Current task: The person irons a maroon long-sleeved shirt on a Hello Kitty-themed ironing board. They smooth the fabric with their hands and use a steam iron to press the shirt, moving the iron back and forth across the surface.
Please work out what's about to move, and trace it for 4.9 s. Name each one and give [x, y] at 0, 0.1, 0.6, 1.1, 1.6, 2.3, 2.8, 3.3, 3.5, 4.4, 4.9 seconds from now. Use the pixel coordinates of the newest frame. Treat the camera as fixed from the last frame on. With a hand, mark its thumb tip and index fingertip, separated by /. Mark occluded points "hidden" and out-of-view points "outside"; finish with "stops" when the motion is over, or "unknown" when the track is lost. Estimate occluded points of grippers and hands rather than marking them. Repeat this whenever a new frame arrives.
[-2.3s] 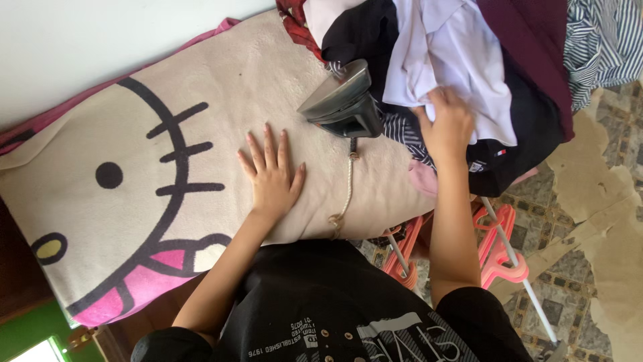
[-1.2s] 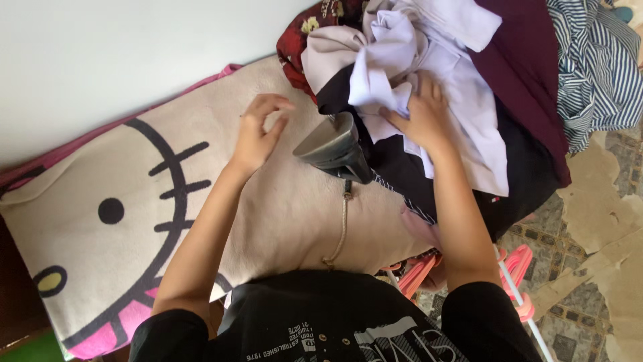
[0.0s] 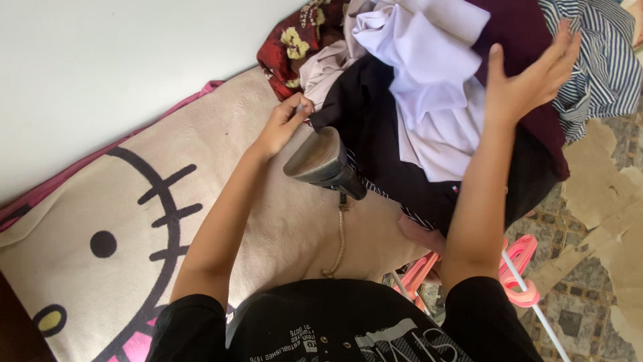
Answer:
maroon long-sleeved shirt: [520, 45] [508, 49] [512, 89] [511, 93] [437, 89] [283, 70] [110, 203] [136, 244] [152, 232] [152, 277] [150, 269]
left hand: [308, 109]/[309, 112] [307, 107]/[308, 112] [298, 74]/[300, 75] [288, 96]/[290, 94] [332, 82]/[333, 52] [101, 62]/[117, 44] outside [145, 274]/[79, 273] [171, 283]/[128, 261] [75, 348]/[75, 340] [48, 327]/[38, 315]
right hand: [495, 53]/[547, 33] [493, 61]/[554, 29] [456, 43]/[461, 44] [458, 39]/[475, 28] [367, 114]/[380, 44] [424, 83]/[412, 68] [212, 228]/[198, 235] [202, 256]/[185, 234] [201, 255]/[184, 227] [201, 235]/[202, 210] [220, 226]/[213, 213]

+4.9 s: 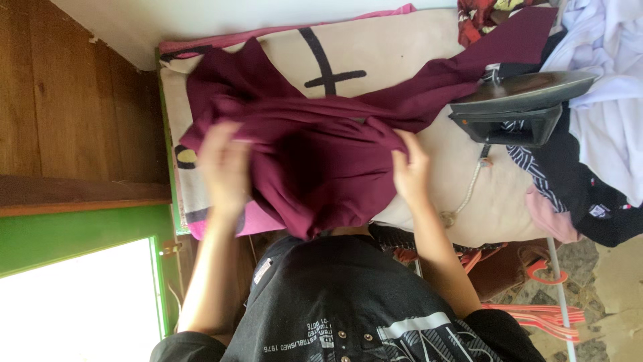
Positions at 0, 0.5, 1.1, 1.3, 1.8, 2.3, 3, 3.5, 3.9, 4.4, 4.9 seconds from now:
maroon long-sleeved shirt: [306, 151] [297, 169] [302, 160] [295, 165] [287, 175] [243, 151] [282, 131] [286, 128] [315, 91] [280, 116] [274, 117]
left hand: [241, 144]/[238, 130] [194, 191]/[190, 187] [294, 207]/[263, 184] [285, 205]/[240, 186] [228, 188]/[205, 171] [189, 133]/[153, 101] [149, 84]/[109, 55] [324, 232]/[311, 190] [199, 167]/[194, 150] [243, 176]/[205, 142] [244, 176]/[208, 141]
right hand: [395, 147]/[396, 132] [396, 193]/[402, 184] [376, 221]/[375, 221] [376, 227]/[372, 222] [362, 230]/[364, 228] [295, 149]/[299, 154] [439, 135]/[443, 109] [388, 129]/[382, 122] [400, 118]/[404, 108] [396, 146]/[411, 124] [390, 150]/[388, 126]

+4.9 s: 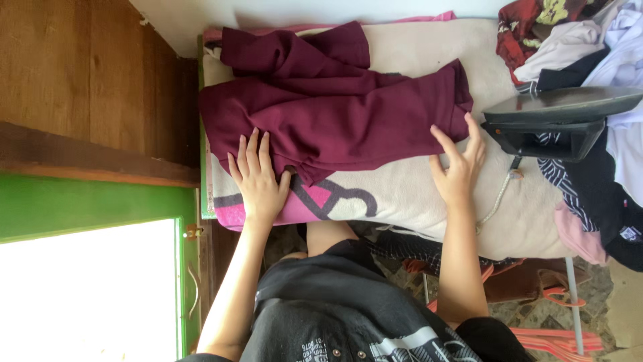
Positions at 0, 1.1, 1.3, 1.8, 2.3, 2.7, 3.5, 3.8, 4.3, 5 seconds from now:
maroon long-sleeved shirt: [327, 116] [331, 146] [335, 152] [346, 154] [360, 138] [358, 150] [350, 150] [346, 156] [348, 144] [391, 139]
left hand: [291, 171]/[264, 134] [257, 231]/[233, 207] [255, 208]/[237, 190] [303, 181]/[293, 164] [265, 181]/[250, 173] [269, 145]/[240, 133] [263, 136]/[259, 133] [275, 152]/[253, 149] [258, 90]/[255, 97] [303, 88]/[292, 98]
right hand: [435, 158]/[437, 133] [492, 162]/[493, 155] [484, 158]/[479, 149] [434, 151]/[456, 128] [498, 107]/[505, 95] [463, 163]/[468, 162] [489, 164]/[471, 154] [489, 139]/[491, 137] [454, 112]/[472, 119] outside

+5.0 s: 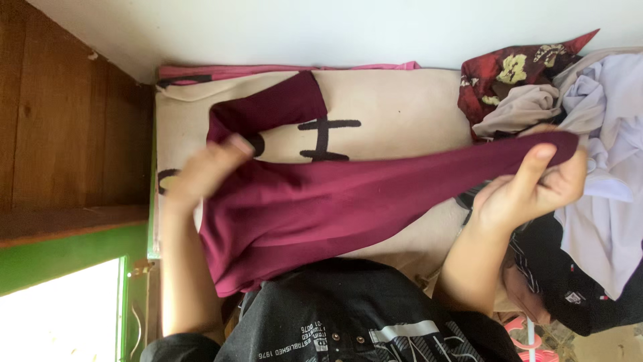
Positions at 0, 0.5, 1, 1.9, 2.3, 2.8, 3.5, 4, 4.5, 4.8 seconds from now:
maroon long-sleeved shirt: [311, 206] [303, 188] [290, 148] [300, 137] [297, 129] [295, 139] [279, 156] [287, 170] [287, 176] [293, 176]
left hand: [231, 147]/[224, 153] [151, 101]/[156, 102] unknown
right hand: [546, 146]/[539, 145] [499, 118]/[499, 125] [445, 53]/[456, 48] [387, 55]/[397, 47] [431, 58]/[425, 45] [393, 79]/[403, 61] [370, 202]/[380, 191] [422, 228]/[442, 215] [433, 224]/[433, 229] [447, 223]/[446, 228]

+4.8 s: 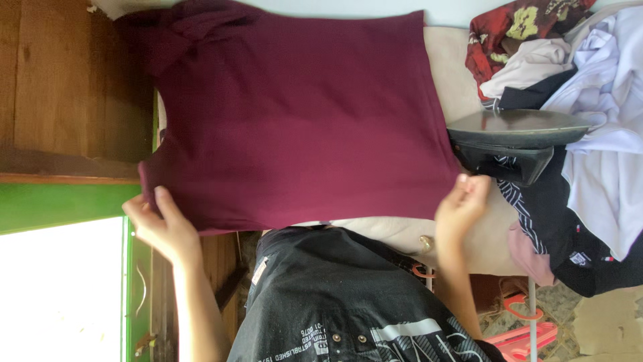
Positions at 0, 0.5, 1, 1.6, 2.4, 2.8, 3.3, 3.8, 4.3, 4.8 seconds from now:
maroon long-sleeved shirt: [296, 121] [293, 127] [294, 125] [304, 116] [313, 112] [319, 105] [313, 105] [311, 113] [286, 121] [286, 121]
left hand: [161, 192]/[156, 200] [185, 158]/[154, 165] [193, 109]/[172, 122] [186, 84]/[152, 87] [244, 23]/outside [252, 11]/outside [253, 17]/outside [309, 83]/[297, 46] [268, 93]/[255, 66] [266, 158]/[251, 125]
right hand: [458, 175]/[456, 181] [435, 152]/[436, 138] [406, 101]/[424, 96] [427, 72]/[460, 47] [423, 26]/[447, 24] outside [440, 8]/[444, 0] [356, 80]/[366, 41] [397, 134]/[403, 102] [426, 174]/[439, 174]

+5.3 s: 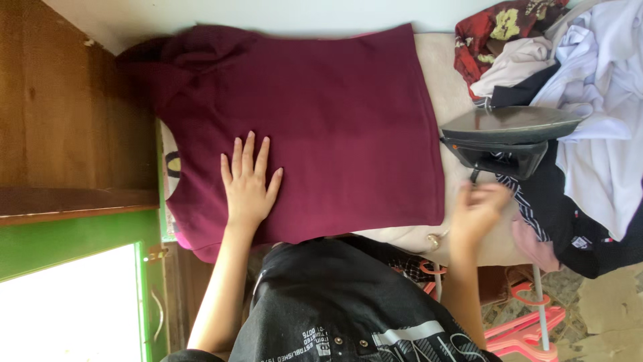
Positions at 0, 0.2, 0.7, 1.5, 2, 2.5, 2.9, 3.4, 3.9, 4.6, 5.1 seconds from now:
black steam iron: [507, 139] [507, 139] [480, 130] [267, 168] [260, 179] [238, 183] [235, 193] [227, 182] [231, 165] [308, 156] [321, 196]
left hand: [280, 169]/[264, 138] [276, 172]/[260, 142] [185, 193]/[170, 182] [155, 197]/[141, 194] [154, 195]/[142, 194] [152, 197]/[151, 190] [149, 195]/[153, 188] [156, 194]/[158, 195] [156, 193]/[155, 193] [202, 181]/[200, 157] [203, 180]/[203, 157]
right hand: [465, 181]/[480, 187] [480, 168]/[504, 168] [488, 138]/[497, 136] [226, 179]/[265, 169] [219, 194]/[255, 172] [202, 206]/[235, 178] [203, 224]/[224, 186] [188, 201]/[219, 173] [188, 178]/[228, 163] [266, 154]/[306, 150] [294, 231]/[316, 198]

